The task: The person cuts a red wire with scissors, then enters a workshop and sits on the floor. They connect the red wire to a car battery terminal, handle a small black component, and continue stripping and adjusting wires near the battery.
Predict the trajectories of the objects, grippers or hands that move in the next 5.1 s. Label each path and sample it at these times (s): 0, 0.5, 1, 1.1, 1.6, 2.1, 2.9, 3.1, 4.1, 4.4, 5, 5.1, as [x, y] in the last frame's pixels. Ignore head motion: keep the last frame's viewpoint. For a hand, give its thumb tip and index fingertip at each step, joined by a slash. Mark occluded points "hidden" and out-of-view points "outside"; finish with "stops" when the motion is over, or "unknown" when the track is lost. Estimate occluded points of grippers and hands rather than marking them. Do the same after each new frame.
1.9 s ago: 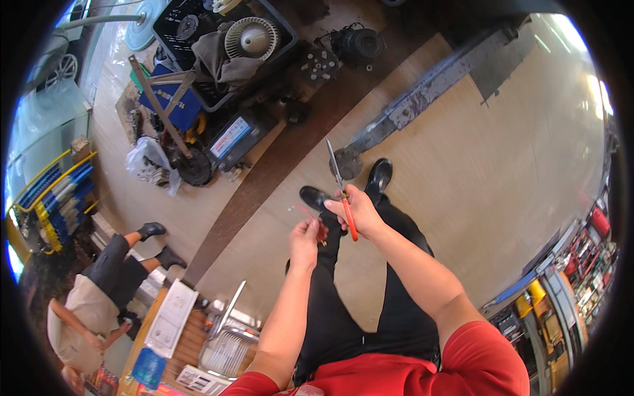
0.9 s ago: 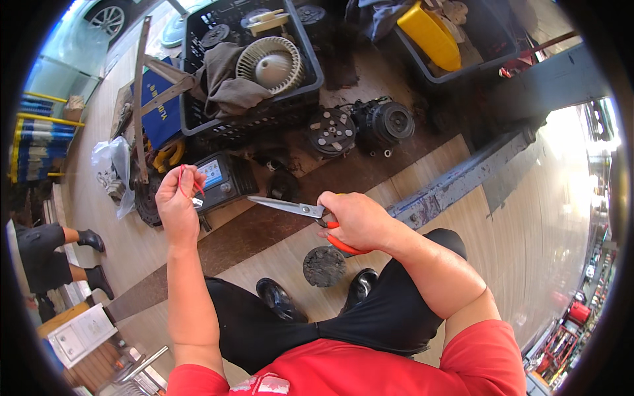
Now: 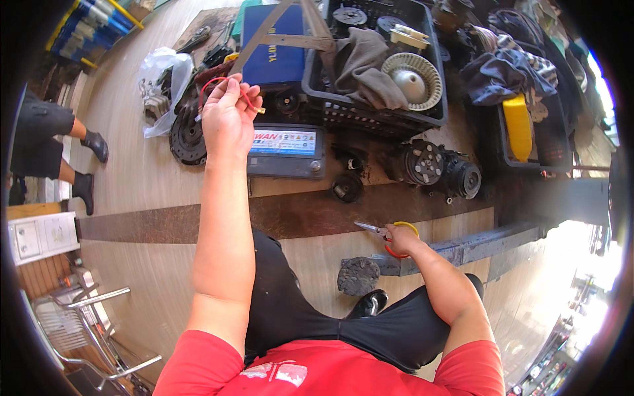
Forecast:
short red wire with terminals: [214, 82] [191, 88] [243, 81] [255, 87] [278, 114] [281, 116] [283, 115] [284, 115] [282, 118] stops
gray-brown cloth: [364, 69] [364, 69] [375, 62] [389, 59] [370, 80] [377, 75] [388, 54] [405, 49] [371, 118] stops
left hand: [230, 80]/[238, 76] [208, 78]/[214, 76] [258, 84]/[263, 86] [274, 95]/[275, 96] [276, 118]/[275, 115] [275, 118]/[274, 116] [276, 117]/[275, 117] [277, 116]/[277, 116] [276, 119]/[275, 117] [274, 121]/[273, 118] stops
right hand: [390, 244]/[390, 231] [396, 143]/[398, 129] [422, 37]/[428, 37] [445, 26]/[453, 28] [358, 48]/[373, 29] [391, 78]/[395, 67] [422, 16]/[426, 13] [473, 50]/[470, 41] [415, 92]/[420, 82] [428, 86]/[437, 66] [416, 90]/[426, 79] [410, 98]/[420, 88]

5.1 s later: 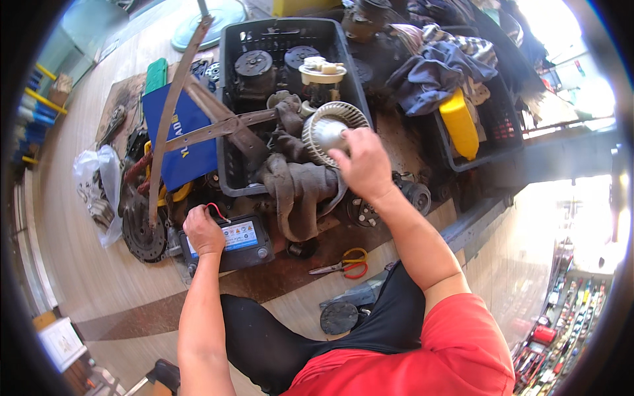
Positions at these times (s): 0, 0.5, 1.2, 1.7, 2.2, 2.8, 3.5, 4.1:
short red wire with terminals: [213, 206] [200, 204] [192, 205] [196, 208] [205, 204] [211, 203] [212, 200] [216, 199]
gray-brown cloth: [300, 191] [300, 191] [300, 191] [296, 183] [290, 191] [237, 124] [248, 152] [248, 152]
left hand: [206, 211]/[205, 208] [194, 204]/[192, 203] [189, 206]/[186, 204] [191, 203]/[189, 203] [198, 207]/[197, 207] [205, 207]/[204, 206] stops
right hand: [335, 154]/[344, 138] [315, 158]/[313, 159] [290, 157]/[291, 155] [298, 218]/[295, 220] [283, 219]/[284, 208] [266, 122]/[259, 119] [350, 163]/[350, 155] [361, 178]/[359, 174]

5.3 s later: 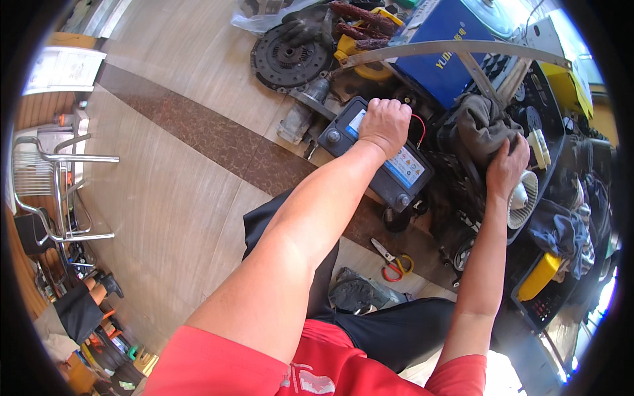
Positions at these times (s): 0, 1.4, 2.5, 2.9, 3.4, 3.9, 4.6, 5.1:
short red wire with terminals: [420, 120] [389, 152] stops
black wiring harness with connectors: [309, 36] hidden hidden [355, 77] [340, 89] [363, 167] [488, 319] [492, 305]
left hand: [398, 119]/[400, 118] [337, 65]/[329, 69] [334, 73]/[335, 61] [330, 82]/[336, 74] [310, 97]/[304, 89] [314, 139]/[297, 126] [449, 239]/[433, 221] [447, 209]/[460, 194]
right hand: [506, 136]/[520, 132] [499, 144]/[517, 138] [495, 141]/[516, 137] [493, 140]/[516, 136] [496, 136]/[520, 134] [507, 154]/[528, 152] [477, 273]/[501, 238] [464, 280]/[481, 266]

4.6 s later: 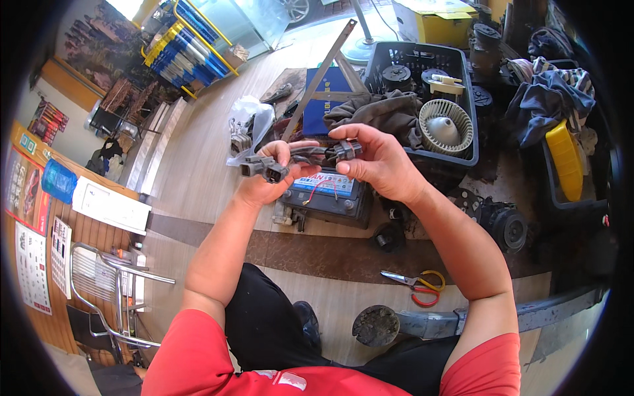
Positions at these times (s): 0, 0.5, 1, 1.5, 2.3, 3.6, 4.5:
black wiring harness with connectors: [302, 157] [303, 151] [298, 156] [307, 148] [311, 155] [327, 149] hidden
left hand: [285, 161]/[283, 165] [327, 167]/[338, 156] [327, 174]/[332, 158] [295, 149]/[290, 144] [296, 153]/[289, 147] [304, 156]/[303, 146] [223, 139]/[208, 136]
right hand: [340, 168]/[332, 137] [322, 175]/[318, 156] [311, 183]/[308, 163] [337, 167]/[332, 149] [343, 169]/[339, 152] [352, 145]/[354, 151] [411, 116]/[410, 109]

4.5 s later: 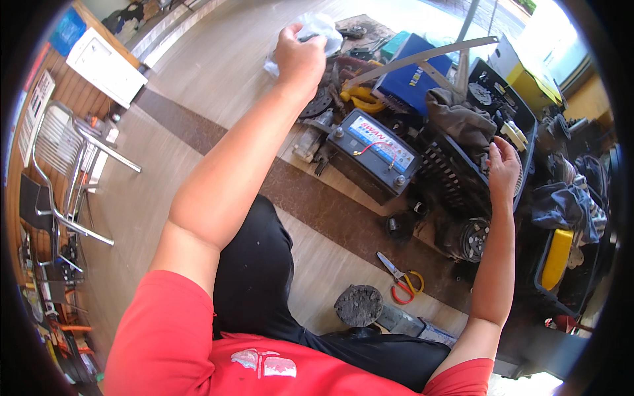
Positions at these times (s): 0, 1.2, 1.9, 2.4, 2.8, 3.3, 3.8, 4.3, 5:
short red wire with terminals: [378, 144] [378, 144] [370, 135] [369, 132] [373, 132] [384, 136] [386, 139] [385, 137] [376, 133]
left hand: [322, 40]/[298, 26] [361, 139]/[359, 126] [349, 133]/[356, 128] [349, 126]/[357, 123] [350, 118]/[355, 118] [360, 130]/[362, 129] [368, 132]/[371, 130] [365, 138]/[365, 136] [363, 130]/[362, 129]
right hand: [494, 146]/[494, 139] [551, 158]/[544, 159] [509, 227]/[504, 233] [440, 259]/[440, 254] [437, 246]/[436, 245] [434, 252]/[435, 251] [426, 273]/[429, 283] [410, 257]/[413, 259] [397, 237]/[400, 236]

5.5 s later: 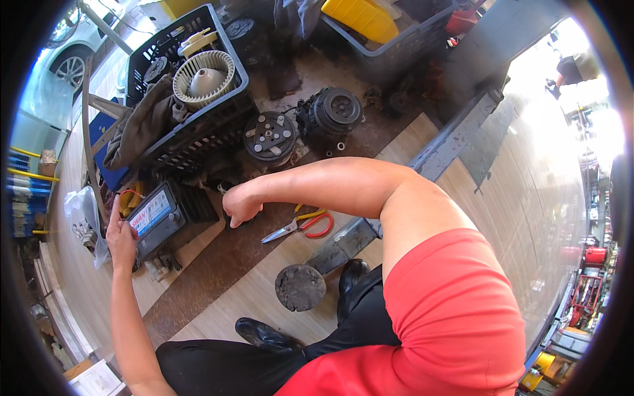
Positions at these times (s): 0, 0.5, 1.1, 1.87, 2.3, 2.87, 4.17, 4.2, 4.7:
short red wire with terminals: [129, 192] [118, 197] [130, 205] [133, 209] [137, 203] [130, 141] hidden hidden hidden
gray-brown cloth: [144, 124] [144, 124] [144, 124] [144, 124] [144, 124] [144, 124] [123, 156] [124, 155] [145, 131]
left hand: [124, 222]/[119, 197] [126, 216]/[121, 198] [125, 213]/[129, 213] [132, 218]/[133, 218] [138, 210]/[138, 212] [111, 137]/[114, 131] [98, 179]/[92, 176] [99, 184]/[93, 180] [129, 130]/[128, 124]
right hand: [234, 228]/[241, 220] [235, 228]/[240, 220] [196, 179]/[199, 173] [203, 83]/[206, 77] [199, 78]/[207, 67] [208, 66]/[221, 51] [213, 61]/[226, 44] [213, 61]/[226, 44] [213, 55]/[230, 38]

